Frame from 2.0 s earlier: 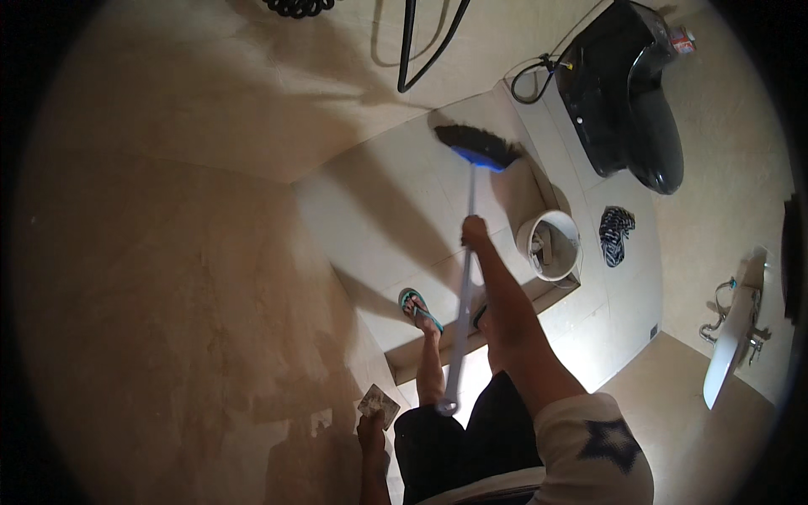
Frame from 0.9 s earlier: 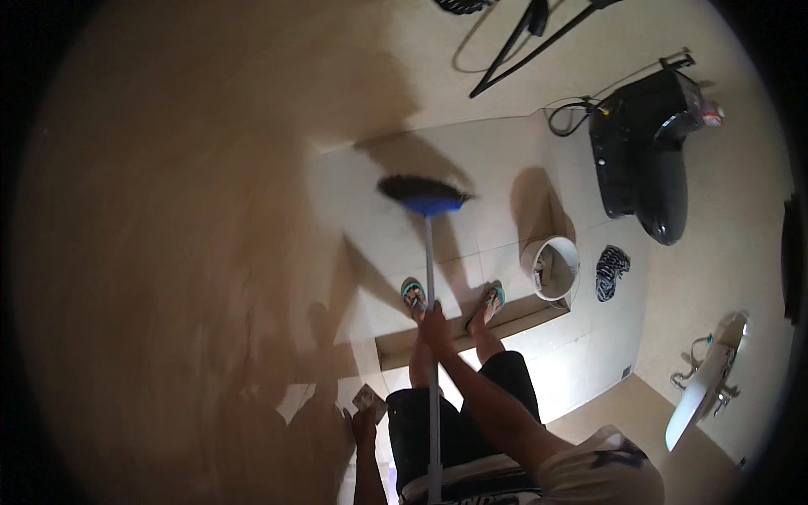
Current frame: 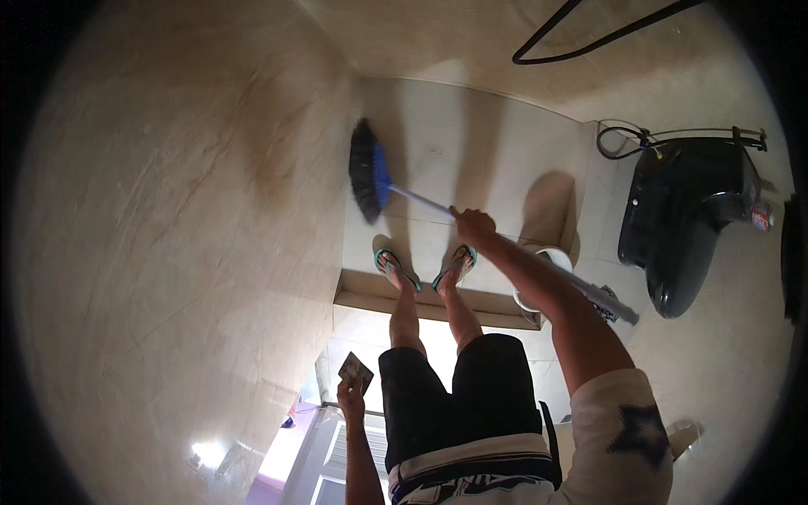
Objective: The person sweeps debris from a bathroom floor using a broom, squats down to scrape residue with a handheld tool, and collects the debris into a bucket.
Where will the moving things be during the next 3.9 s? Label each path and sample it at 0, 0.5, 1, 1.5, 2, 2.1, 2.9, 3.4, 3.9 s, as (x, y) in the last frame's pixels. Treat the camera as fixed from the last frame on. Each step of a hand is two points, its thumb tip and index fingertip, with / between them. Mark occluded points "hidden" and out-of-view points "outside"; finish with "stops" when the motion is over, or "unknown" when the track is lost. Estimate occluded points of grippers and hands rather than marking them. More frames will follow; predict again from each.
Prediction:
broom with blue head and black bristles: (444, 210) (523, 179) (492, 256) (535, 286) (460, 276) (462, 278) (466, 301) (599, 301) (602, 162)
small flat metal scraper: (356, 371) (391, 397) (371, 379) (368, 350) (337, 303) (337, 293) (345, 274) (436, 215) (438, 326)
left hand: (357, 378)/(356, 377) (394, 406)/(394, 403) (374, 388)/(366, 383) (369, 360)/(363, 351) (338, 311)/(334, 308) (336, 307)/(331, 304) (346, 285)/(336, 284) (429, 229)/(414, 229) (436, 329)/(435, 324)
right hand: (463, 222)/(458, 206) (554, 200)/(544, 184) (507, 291)/(512, 275) (530, 305)/(531, 306) (472, 294)/(467, 302) (477, 304)/(468, 309) (476, 350)/(460, 350) (621, 343)/(621, 338) (627, 152)/(626, 143)

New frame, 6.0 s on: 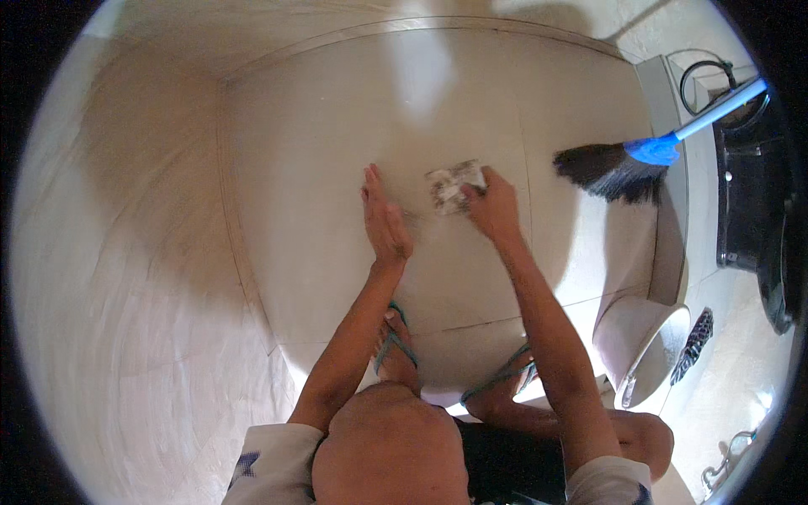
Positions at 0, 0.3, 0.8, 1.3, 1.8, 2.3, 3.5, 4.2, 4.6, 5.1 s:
small flat metal scraper: (454, 187) (417, 209) (546, 235) (686, 360) (415, 104) (374, 192) (460, 226) (731, 303) (452, 155) (371, 172)
left hand: (392, 203)/(370, 170) (407, 201)/(384, 163) (291, 201)/(296, 171) (357, 194)/(347, 170) (309, 227)/(283, 206) (337, 224)/(306, 197) (261, 203)/(262, 158) (313, 225)/(287, 193) (321, 230)/(303, 198) (320, 226)/(300, 195)
right hand: (465, 188)/(475, 178) (417, 216)/(427, 202) (563, 245)/(552, 235) (696, 363)/(696, 359) (422, 99)/(420, 81) (382, 182)/(374, 171) (481, 227)/(477, 229) (735, 321)/(739, 313) (462, 150)/(473, 139) (375, 162)/(373, 151)

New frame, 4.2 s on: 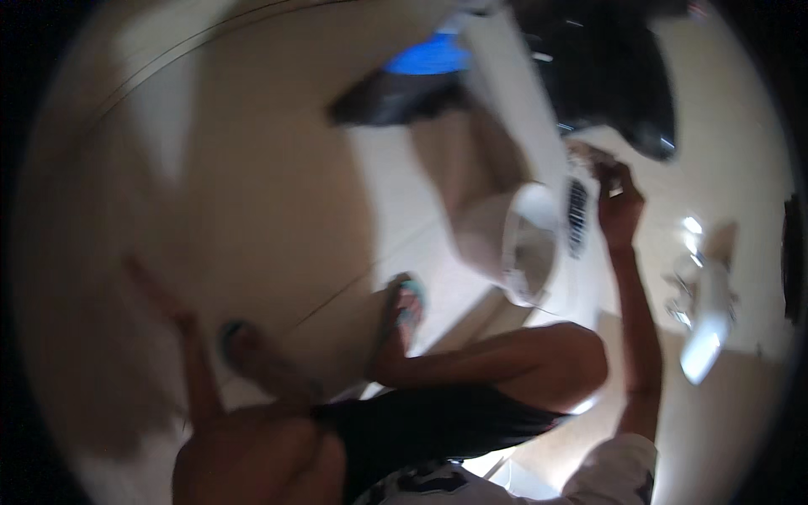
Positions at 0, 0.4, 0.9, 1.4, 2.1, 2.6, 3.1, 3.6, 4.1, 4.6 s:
small flat metal scraper: (590, 159) (249, 155) (187, 206) (267, 211) (256, 226) (589, 225) (224, 161) (245, 191) (208, 272) (482, 175)
left hand: (150, 287)/(121, 268) (154, 287)/(133, 266) (151, 285)/(130, 265) (193, 256)/(163, 227) (82, 336)/(71, 289) (126, 292)/(111, 267) (148, 305)/(129, 290) (165, 282)/(136, 258) (166, 278)/(136, 243) (75, 216)/(102, 153)
right hand: (603, 172)/(605, 164) (248, 148)/(257, 133) (177, 199)/(173, 190) (268, 203)/(280, 193) (262, 222)/(264, 223) (604, 220)/(605, 217) (226, 157)/(223, 143) (235, 194)/(241, 181) (206, 270)/(212, 258) (508, 177)/(496, 172)

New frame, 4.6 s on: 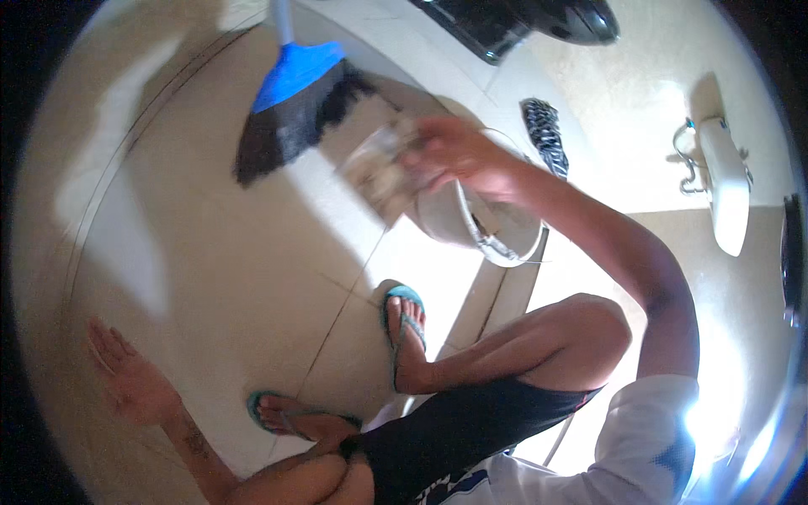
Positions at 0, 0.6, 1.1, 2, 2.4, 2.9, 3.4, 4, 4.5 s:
broom with blue head and black bristles: (287, 39) (287, 39) (287, 39) outside outside (168, 249) (559, 146) (431, 338) (569, 148)
small flat metal scraper: (383, 172) (450, 212) (471, 238) outside outside hidden hidden hidden hidden
white plastic bucket with wire handle: (486, 212) (474, 214) (508, 247) outside outside (651, 446) (659, 400) (673, 408) (670, 378)
left hand: (94, 393)/(87, 335) (160, 382)/(135, 361) unknown
right hand: (400, 167)/(393, 162) (540, 207)/(556, 194) (530, 257)/(523, 274) unknown

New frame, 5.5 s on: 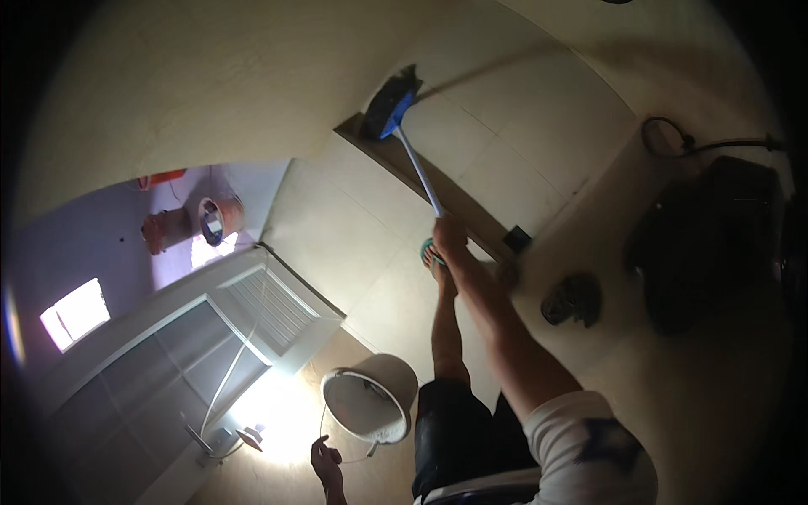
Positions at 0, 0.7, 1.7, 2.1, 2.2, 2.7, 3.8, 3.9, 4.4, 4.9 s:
broom with blue head and black bristles: (428, 189) (569, 150) (613, 226) (555, 345) (543, 361) (544, 362) (311, 343) (296, 329) (313, 351) (104, 291)
white plastic bucket with wire handle: (369, 399) (358, 388) (305, 242) (327, 263) (327, 273) (332, 261) (451, 244) (472, 261) (520, 346) (497, 321)
left hand: (320, 443)/(327, 439) (305, 416)/(309, 410) (243, 274)/(252, 268) (263, 273)/(272, 269) (265, 276)/(274, 273) (270, 229)/(280, 228) (513, 234)/(505, 208) (550, 270)/(539, 246) (571, 376)/(566, 360) (553, 349)/(547, 336)
right hand: (443, 225)/(448, 228) (583, 200)/(584, 209) (578, 290)/(583, 291) (513, 395)/(497, 408) (494, 417)/(481, 426) (519, 385)/(502, 389) (290, 334)/(278, 315) (270, 320)/(260, 298) (280, 332)/(274, 312) (78, 295)/(71, 285)

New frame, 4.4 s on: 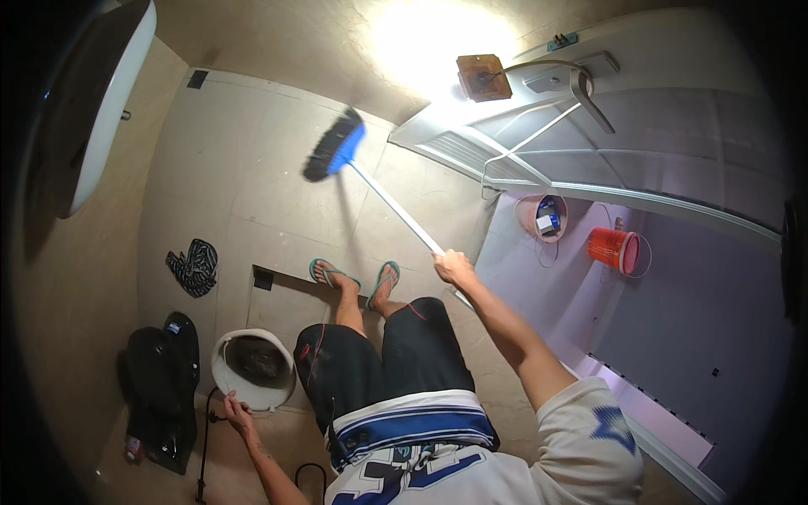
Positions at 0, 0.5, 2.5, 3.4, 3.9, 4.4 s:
broom with blue head and black bristles: (407, 217) (624, 343) (348, 240) (428, 239) (267, 241) (239, 373)
white plastic bucket with wire handle: (254, 367) (272, 353) (269, 413) (227, 350) (377, 363) (518, 274)
left hand: (229, 400)/(235, 394) (240, 382)/(246, 376) (249, 437)/(256, 438) (235, 387)/(239, 382) (382, 355)/(382, 354) (523, 282)/(522, 278)
right hand: (441, 260)/(451, 269) (640, 373)/(646, 376) (396, 270)/(406, 269) (497, 247)/(503, 248) (334, 129)/(345, 126) (204, 426)/(192, 413)

